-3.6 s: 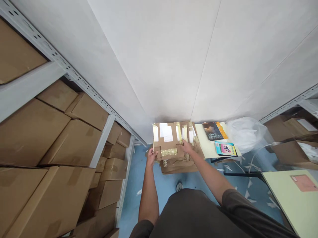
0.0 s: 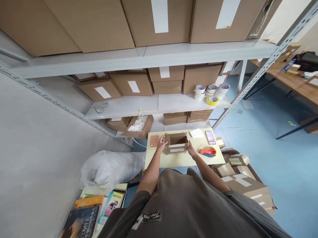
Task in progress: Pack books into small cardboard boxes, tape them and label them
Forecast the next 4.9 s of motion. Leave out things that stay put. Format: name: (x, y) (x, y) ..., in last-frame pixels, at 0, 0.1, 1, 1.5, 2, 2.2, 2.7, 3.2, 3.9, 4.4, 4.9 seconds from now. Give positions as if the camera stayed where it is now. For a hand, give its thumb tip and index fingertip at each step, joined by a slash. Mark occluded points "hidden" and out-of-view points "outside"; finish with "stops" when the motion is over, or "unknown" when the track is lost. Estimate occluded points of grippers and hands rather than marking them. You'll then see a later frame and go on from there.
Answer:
small cardboard box: (176, 142) (177, 143) (176, 145) (176, 145) (176, 143) (176, 143) (181, 152) (182, 148) (179, 150) stops
orange and blue tape dispenser: (208, 152) (208, 152) (208, 152) (208, 152) (208, 152) (208, 152) (206, 150) (206, 152) (184, 147) (184, 147) hidden
left hand: (168, 141)/(164, 135) (168, 143)/(164, 136) (167, 143)/(168, 141) (167, 144)/(168, 140) unknown
right hand: (185, 148)/(185, 140) (185, 148)/(187, 140) (186, 146)/(188, 143) (186, 146)/(189, 145) (185, 144)/(188, 142) (185, 145)/(188, 142) (208, 152)/(209, 146) (204, 156)/(206, 153) (185, 153)/(184, 148) (184, 153)/(184, 148) unknown

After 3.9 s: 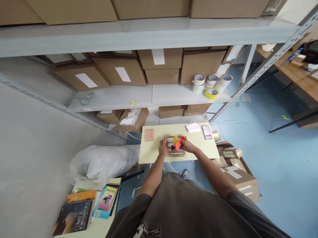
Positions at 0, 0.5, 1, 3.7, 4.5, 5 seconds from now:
orange and blue tape dispenser: (179, 143) (179, 143) hidden (179, 141) (200, 142) (193, 139)
left hand: (168, 143)/(166, 139) (168, 140)/(169, 142) (167, 134)/(166, 131) (167, 139)/(168, 140) stops

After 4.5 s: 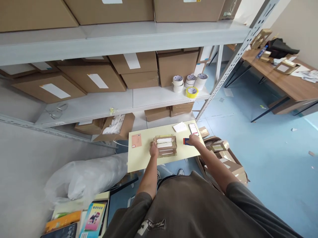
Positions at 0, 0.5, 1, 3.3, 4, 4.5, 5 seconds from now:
small cardboard box: (165, 145) (165, 144) (167, 145) (161, 139) stops
orange and blue tape dispenser: (188, 141) (181, 139) (186, 140) (194, 146) stops
left hand: (155, 143)/(156, 143) (156, 143)/(156, 143) (157, 145)/(156, 144) (157, 149)/(150, 141) (159, 153)/(158, 145) (158, 153)/(158, 148) (157, 148)/(158, 147)
right hand: (188, 142)/(190, 139) (179, 139)/(180, 139) (184, 143)/(187, 142) (175, 150)/(175, 140) (161, 146)/(158, 143) (166, 145)/(166, 140) (170, 147)/(172, 138)

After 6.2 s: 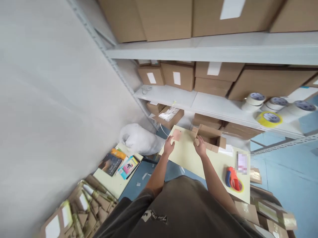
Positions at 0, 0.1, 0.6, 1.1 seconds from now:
left hand: (173, 142)/(174, 137) (165, 143)/(164, 137) (127, 149)/(124, 145) (129, 142)/(130, 141)
right hand: (194, 143)/(196, 136) (186, 142)/(187, 136) (140, 145)/(140, 139) (134, 146)/(134, 141)

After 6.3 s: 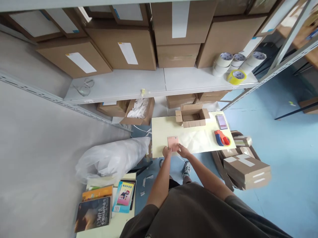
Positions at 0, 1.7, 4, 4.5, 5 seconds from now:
small pink book: (173, 143) (176, 142) (175, 144) (168, 145) (172, 133)
translucent white wrapping sheet: (191, 141) (186, 145) (175, 144) (168, 145) (173, 132)
left hand: (171, 148)/(170, 148) (173, 148)/(173, 147) (173, 144)/(173, 144) (165, 143)/(165, 143) (168, 131)/(168, 124)
right hand: (178, 151)/(176, 144) (178, 148)/(177, 145) (180, 144)/(179, 142) (172, 143)/(173, 140) (179, 133)/(180, 128)

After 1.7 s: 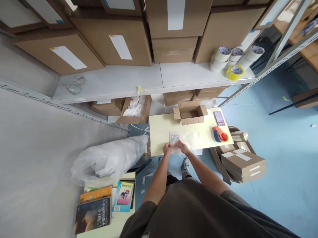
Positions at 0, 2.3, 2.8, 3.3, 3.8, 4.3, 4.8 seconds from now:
small cardboard box: (190, 113) (190, 113) (190, 113) (190, 113) (190, 113) (190, 113) (175, 117)
small pink book: (174, 139) (174, 142) (167, 143) (171, 131) (194, 121) (203, 117) (204, 119)
translucent white wrapping sheet: (184, 143) (174, 142) (167, 143) (171, 131) (193, 121) (202, 117) (200, 119)
left hand: (172, 146)/(172, 145) (172, 142)/(172, 142) (164, 142)/(163, 141) (166, 129)/(166, 122) (192, 119)/(188, 112) (198, 113)/(193, 110) (189, 122)/(187, 123)
right hand: (177, 145)/(175, 143) (179, 141)/(177, 140) (171, 141)/(171, 138) (178, 131)/(178, 125) (201, 122)/(200, 118) (210, 118)/(208, 113) (212, 121)/(210, 115)

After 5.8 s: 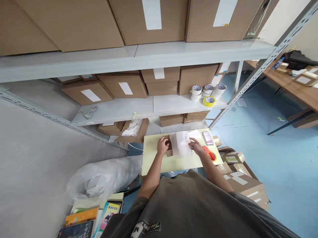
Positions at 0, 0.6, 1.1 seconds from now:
small cardboard box: (169, 145) (177, 149) (177, 149)
small pink book: (183, 143) (174, 136) (177, 140)
translucent white wrapping sheet: (181, 143) (174, 136) (177, 140)
left hand: (172, 144)/(169, 141) (169, 135)/(167, 132) (168, 142)/(166, 142)
right hand: (189, 144)/(188, 139) (182, 140)/(180, 136) (184, 138)/(184, 137)

